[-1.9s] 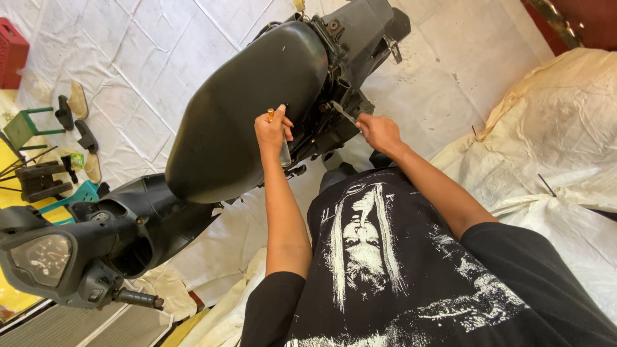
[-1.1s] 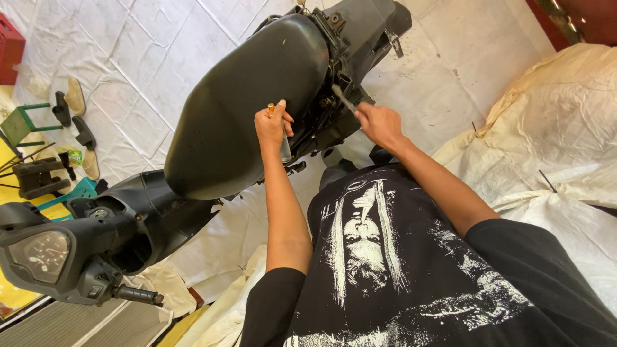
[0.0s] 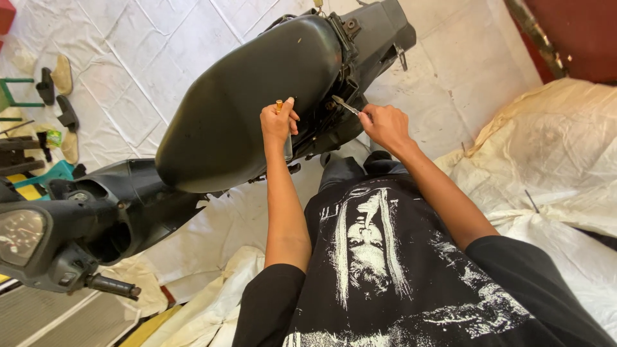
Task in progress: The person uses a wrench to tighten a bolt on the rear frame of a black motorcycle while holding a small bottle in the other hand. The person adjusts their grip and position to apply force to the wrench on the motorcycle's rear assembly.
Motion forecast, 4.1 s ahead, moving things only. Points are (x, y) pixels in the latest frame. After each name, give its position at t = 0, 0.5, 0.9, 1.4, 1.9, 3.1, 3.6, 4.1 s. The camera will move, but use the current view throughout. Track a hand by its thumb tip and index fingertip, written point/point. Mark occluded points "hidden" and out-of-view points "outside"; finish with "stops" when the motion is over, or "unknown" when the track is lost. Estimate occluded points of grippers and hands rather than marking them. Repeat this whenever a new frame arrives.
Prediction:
slim gray hand tool: (349, 107) (354, 112) (367, 108) (362, 100) (358, 111) (360, 109) (360, 111) (369, 101)
left hand: (290, 101)/(295, 119) (302, 107)/(306, 124) (301, 108)/(304, 125) (303, 103)/(306, 121) stops
right hand: (363, 115)/(365, 117) (365, 120)/(368, 122) (376, 123)/(378, 128) (371, 112)/(374, 116) (368, 120)/(372, 123) (368, 119)/(373, 123) (371, 120)/(375, 123) (378, 112)/(381, 116)

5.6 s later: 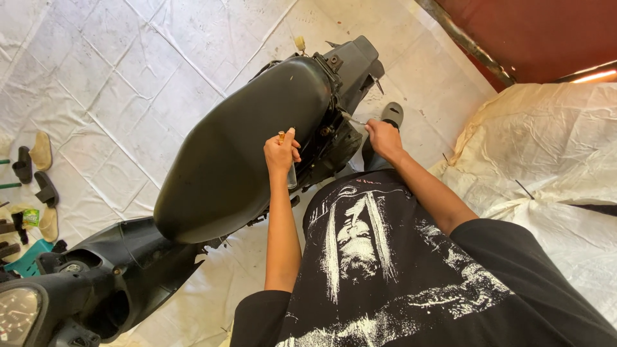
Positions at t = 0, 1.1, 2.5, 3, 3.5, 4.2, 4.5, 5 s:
right hand: (365, 125)/(368, 130) (359, 132)/(361, 137) (354, 135)/(359, 143) (356, 139)/(361, 146) (355, 141)/(359, 152) (354, 138)/(354, 147) stops

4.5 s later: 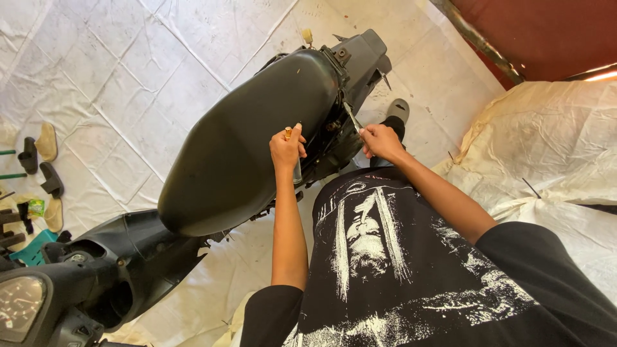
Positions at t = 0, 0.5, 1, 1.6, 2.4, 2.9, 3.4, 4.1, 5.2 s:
slim gray hand tool: (353, 118) (351, 117) (350, 117) (349, 117) (354, 122) (355, 127) (355, 123) (350, 128) (340, 151)
small clear bottle with gold top: (294, 159) (293, 160) (293, 161) (292, 162) (292, 160) (292, 161) (292, 160) (292, 159) (281, 195)
left hand: (298, 128)/(302, 143) (298, 129)/(302, 144) (298, 131)/(301, 145) (297, 132)/(301, 147) (296, 131)/(301, 145) (296, 130)/(300, 145) (297, 130)/(301, 145) (294, 128)/(300, 143) (277, 161)/(287, 176)
right hand: (362, 134)/(362, 145) (359, 133)/(358, 144) (360, 132)/(361, 142) (359, 131)/(359, 140) (363, 131)/(369, 140) (365, 137)/(369, 142) (365, 133)/(370, 137) (363, 134)/(367, 140) (354, 145)/(361, 145)

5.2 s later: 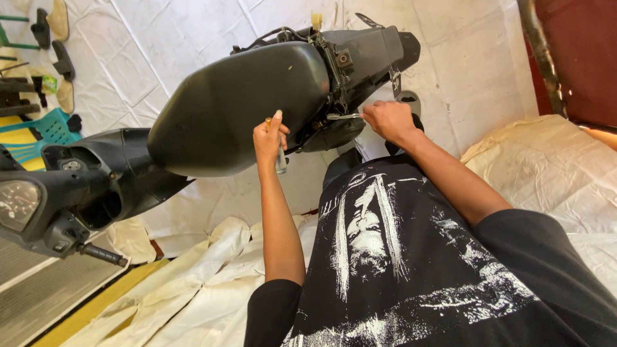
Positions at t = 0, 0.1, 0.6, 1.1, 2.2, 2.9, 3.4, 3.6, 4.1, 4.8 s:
slim gray hand tool: (346, 117) (337, 123) (331, 130) (329, 128) (330, 132) (330, 134) (334, 137) (330, 134) (337, 136) (336, 131)
left hand: (278, 115)/(286, 132) (281, 111)/(290, 126) (267, 108)/(277, 125) (263, 111)/(276, 127) stops
right hand: (362, 113)/(369, 115) (354, 119)/(362, 119) (348, 121)/(355, 119) (346, 123)/(353, 121) (344, 138)/(353, 148) (344, 140)/(348, 149) (348, 144)/(353, 153) (345, 141)/(349, 152) (352, 140)/(357, 150) (349, 138)/(355, 150)

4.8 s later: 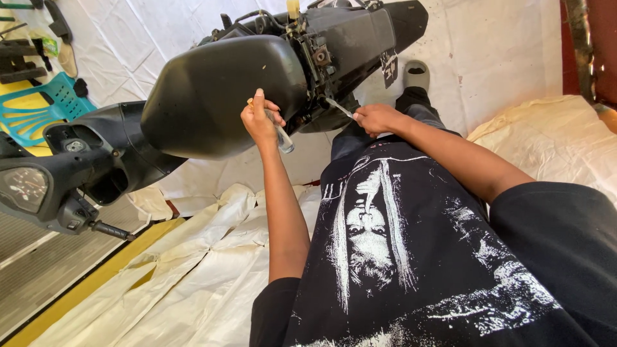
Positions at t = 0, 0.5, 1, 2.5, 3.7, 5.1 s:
right hand: (356, 116)/(363, 129) (360, 114)/(369, 126) (354, 114)/(362, 125) (347, 103)/(357, 110) (352, 101)/(362, 110) (346, 106)/(353, 117)

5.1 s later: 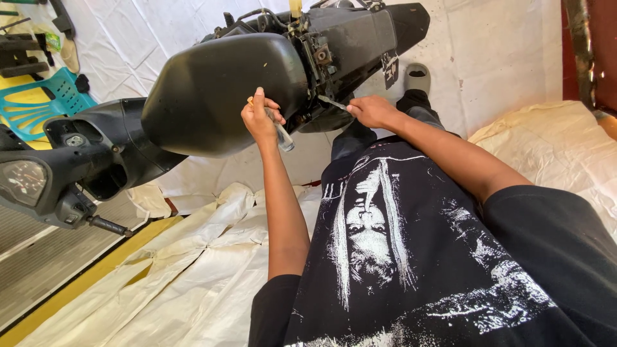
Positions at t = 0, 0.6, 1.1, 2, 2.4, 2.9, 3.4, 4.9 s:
slim gray hand tool: (335, 104) (338, 104) (340, 102) (333, 103) (335, 103) (333, 106) (340, 102) (390, 75)
small clear bottle with gold top: (276, 128) (275, 128) (275, 128) (276, 129) (276, 129) (277, 129) (279, 129) (327, 106)
left hand: (258, 90)/(274, 107) (257, 91)/(274, 107) (257, 91)/(274, 107) (257, 92)/(274, 108) (257, 92)/(274, 108) (258, 91)/(275, 106) (259, 92)/(276, 107) (321, 60)/(333, 82)
right hand: (349, 105)/(355, 116) (351, 106)/(359, 115) (352, 103)/(359, 111) (347, 104)/(357, 111) (349, 105)/(358, 113) (345, 110)/(353, 119) (355, 109)/(360, 120) (399, 90)/(401, 103)

